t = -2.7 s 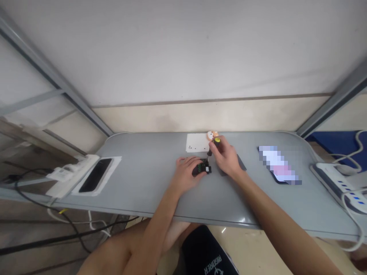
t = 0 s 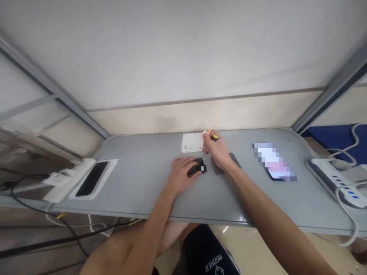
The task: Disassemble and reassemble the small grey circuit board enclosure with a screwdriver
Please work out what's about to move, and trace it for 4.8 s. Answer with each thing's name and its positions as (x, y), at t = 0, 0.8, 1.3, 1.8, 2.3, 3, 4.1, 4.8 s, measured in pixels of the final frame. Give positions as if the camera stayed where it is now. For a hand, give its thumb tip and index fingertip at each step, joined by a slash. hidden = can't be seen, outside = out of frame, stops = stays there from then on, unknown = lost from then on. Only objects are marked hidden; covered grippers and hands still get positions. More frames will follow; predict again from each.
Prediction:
black and yellow screwdriver: (210, 144) (207, 146) (207, 146) (209, 147) (209, 146) (209, 147) (205, 145) (212, 136)
right hand: (207, 131)/(210, 140) (204, 132)/(207, 138) (204, 134)/(208, 137) (207, 133)/(211, 141) (207, 133)/(209, 139) (207, 133)/(210, 140) (211, 130)/(206, 136) (214, 129)/(216, 132)

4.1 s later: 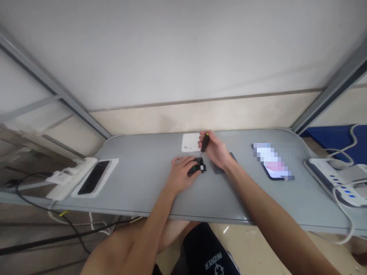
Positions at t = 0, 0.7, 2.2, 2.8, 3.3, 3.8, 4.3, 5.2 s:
black and yellow screwdriver: (205, 144) (212, 136) (203, 142) (199, 146) (197, 147) (186, 143) (189, 146) (189, 147)
left hand: (200, 170)/(199, 166) (199, 170)/(198, 166) (186, 159)/(187, 159) (182, 159)/(185, 158) (185, 164)/(188, 161) stops
right hand: (210, 130)/(206, 136) (213, 129)/(215, 132) (207, 132)/(206, 137) (199, 139)/(201, 140) (197, 141)/(199, 142) (179, 138)/(182, 137) (182, 135)/(189, 138) (185, 135)/(192, 137)

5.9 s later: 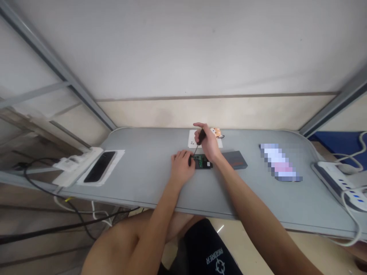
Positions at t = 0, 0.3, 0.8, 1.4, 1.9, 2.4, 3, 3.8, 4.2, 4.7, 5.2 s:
right hand: (205, 124)/(198, 130) (201, 126)/(203, 132) (206, 123)/(198, 130) (200, 126)/(199, 132) (202, 126)/(204, 132) (205, 124)/(205, 131) (210, 121)/(201, 128) (206, 123)/(203, 130) (205, 125)/(206, 132) (208, 124)/(204, 134) (201, 127)/(202, 132)

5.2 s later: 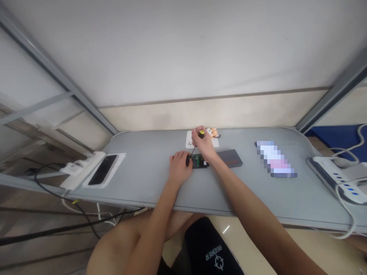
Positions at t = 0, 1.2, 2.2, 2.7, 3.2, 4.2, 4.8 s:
black and yellow screwdriver: (198, 139) (217, 134) (223, 161) (212, 164) (224, 137) (215, 138) (222, 141)
grey enclosure cover: (229, 159) (229, 159) (213, 163) (201, 164) (201, 161) (195, 150) (198, 152)
left hand: (190, 160)/(191, 157) (191, 160)/(191, 154) (196, 172)/(192, 152) (199, 176)/(192, 151) (198, 171)/(193, 156) (185, 149)/(189, 156) (199, 155)/(201, 153)
right hand: (194, 128)/(197, 133) (205, 127)/(202, 130) (218, 171)/(211, 160) (207, 174)/(201, 162) (235, 121)/(221, 128) (225, 129)/(217, 137) (230, 127)/(225, 137)

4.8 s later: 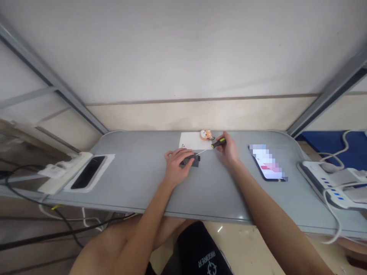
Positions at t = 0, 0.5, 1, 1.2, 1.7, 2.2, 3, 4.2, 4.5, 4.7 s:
black and yellow screwdriver: (216, 144) (216, 145) (212, 142) (203, 143) (201, 145) (201, 148) (203, 145) (210, 138) (218, 141) (219, 142)
left hand: (192, 158)/(194, 156) (193, 159)/(194, 157) (191, 161)/(196, 159) (180, 157)/(184, 151) (177, 159)/(178, 151) (175, 159)/(178, 151) (177, 158)/(179, 158) (181, 156)/(182, 155) (183, 157)/(184, 157) (183, 158)/(184, 156)
right hand: (224, 131)/(218, 141) (223, 132)/(219, 142) (222, 131)/(215, 140) (210, 136)/(205, 142) (208, 138)/(204, 143) (209, 140)/(204, 145) (212, 137)/(207, 143) (220, 133)/(213, 137) (229, 130)/(222, 138) (230, 130)/(224, 139)

